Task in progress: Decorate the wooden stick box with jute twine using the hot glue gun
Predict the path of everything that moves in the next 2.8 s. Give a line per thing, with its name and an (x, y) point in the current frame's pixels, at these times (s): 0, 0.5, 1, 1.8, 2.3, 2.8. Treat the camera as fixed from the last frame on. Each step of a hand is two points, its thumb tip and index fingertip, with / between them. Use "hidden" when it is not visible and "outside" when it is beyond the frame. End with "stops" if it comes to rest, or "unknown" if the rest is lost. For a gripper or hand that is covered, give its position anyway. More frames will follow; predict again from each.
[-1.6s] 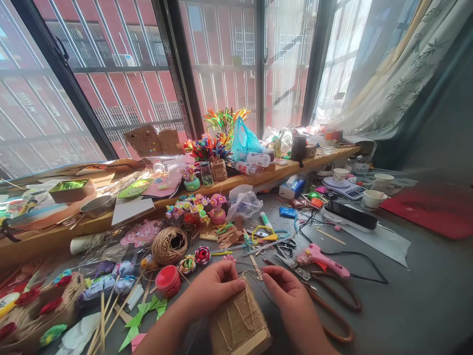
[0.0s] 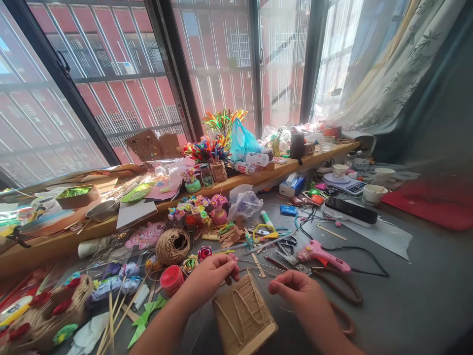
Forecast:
loose jute twine strand: (255, 269) (250, 269) (247, 271) (243, 272) (245, 269) (252, 266)
left hand: (241, 263)/(237, 276) (184, 301)/(185, 313) (182, 317)/(189, 331) (199, 319)/(203, 317) (178, 312)/(184, 342) (198, 318)/(200, 318)
right hand: (268, 282)/(274, 289) (282, 296)/(294, 326) (287, 315)/(299, 323) (275, 289)/(288, 311) (277, 294)/(283, 297) (278, 282)/(279, 293)

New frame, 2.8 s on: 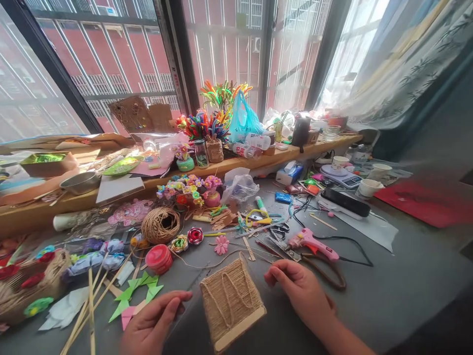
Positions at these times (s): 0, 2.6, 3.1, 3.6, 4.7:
loose jute twine strand: (244, 250) (270, 273) (262, 269) (252, 264) (252, 264)
left hand: (184, 299)/(186, 297) (220, 343)/outside (114, 346)/(106, 348) unknown

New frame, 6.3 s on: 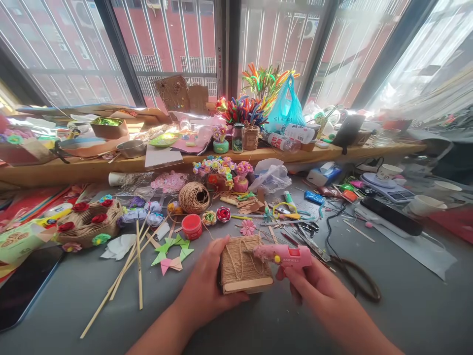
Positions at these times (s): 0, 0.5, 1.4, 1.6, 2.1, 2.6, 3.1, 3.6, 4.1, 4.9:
pink hot glue gun: (290, 258) (283, 251) (284, 250) (285, 252) (288, 258) (291, 266) (293, 270) (294, 274) (298, 268) (305, 259)
left hand: (246, 297)/(229, 239) (246, 295)/(229, 239) (248, 296)/(230, 240) (247, 296)/(230, 240) (247, 297)/(230, 240) (247, 297)/(229, 240) (247, 297)/(230, 239) (248, 298)/(230, 240) (247, 295)/(228, 239) (238, 245)/(234, 230)
right hand: (284, 266)/(277, 273) (277, 256)/(274, 266) (276, 257)/(277, 272) (279, 258)/(277, 270) (282, 264)/(278, 277) (287, 273)/(277, 276) (289, 276)/(278, 277) (289, 280)/(277, 275) unknown

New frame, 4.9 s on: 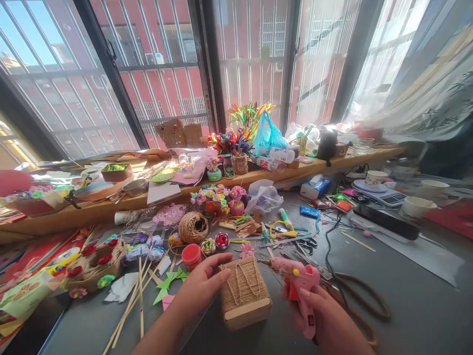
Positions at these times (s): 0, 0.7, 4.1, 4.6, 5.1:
pink hot glue gun: (301, 279) (290, 278) (293, 283) (293, 279) (294, 275)
left hand: (234, 271)/(233, 256) (240, 272)/(241, 268) (231, 264)/(237, 279) (230, 261)/(235, 283) (235, 278)/(230, 257)
right hand: (300, 286)/(284, 290) (285, 282)/(279, 297) (288, 289)/(275, 296) unknown

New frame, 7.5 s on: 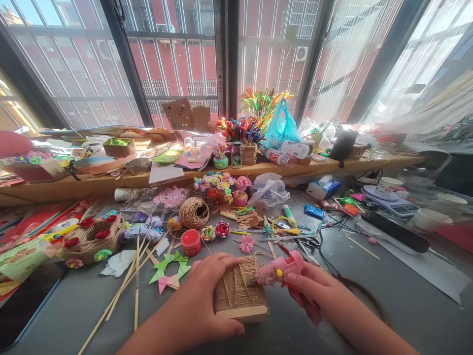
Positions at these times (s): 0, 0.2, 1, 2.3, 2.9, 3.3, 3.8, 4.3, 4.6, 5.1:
right hand: (279, 273)/(287, 289) (281, 274)/(288, 290) (284, 281)/(293, 297) (285, 280)/(293, 294) (281, 273)/(290, 291) (278, 267)/(286, 286) (276, 263)/(284, 282) (274, 263)/(285, 282) (276, 265)/(285, 282) (278, 272)/(282, 283)

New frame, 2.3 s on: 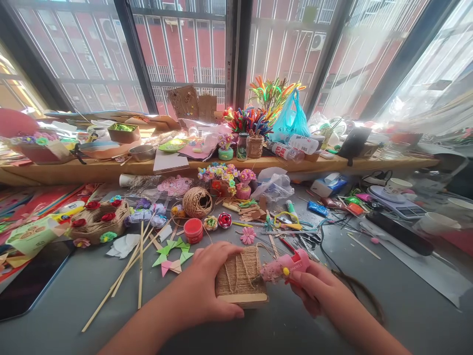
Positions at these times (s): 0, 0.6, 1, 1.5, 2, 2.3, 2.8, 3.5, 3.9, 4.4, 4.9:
pink hot glue gun: (291, 267) (288, 262) (286, 256) (284, 253) (283, 253) (285, 254) (287, 259) (311, 269) (302, 268) stops
left hand: (236, 320)/(244, 254) (235, 319)/(238, 250) (236, 320)/(238, 252) (235, 320)/(238, 252) (233, 321)/(240, 254) (235, 322)/(239, 255) (236, 321)/(241, 254) (244, 326)/(241, 253) (244, 324)/(256, 277) (245, 318)/(251, 264) (241, 303)/(250, 260)
right hand: (286, 271)/(292, 285) (282, 264)/(288, 282) (279, 258)/(285, 277) (278, 255)/(283, 273) (276, 254)/(284, 273) (277, 256)/(285, 273) (279, 263)/(282, 274) (305, 271)/(290, 286) (291, 268)/(273, 266) stops

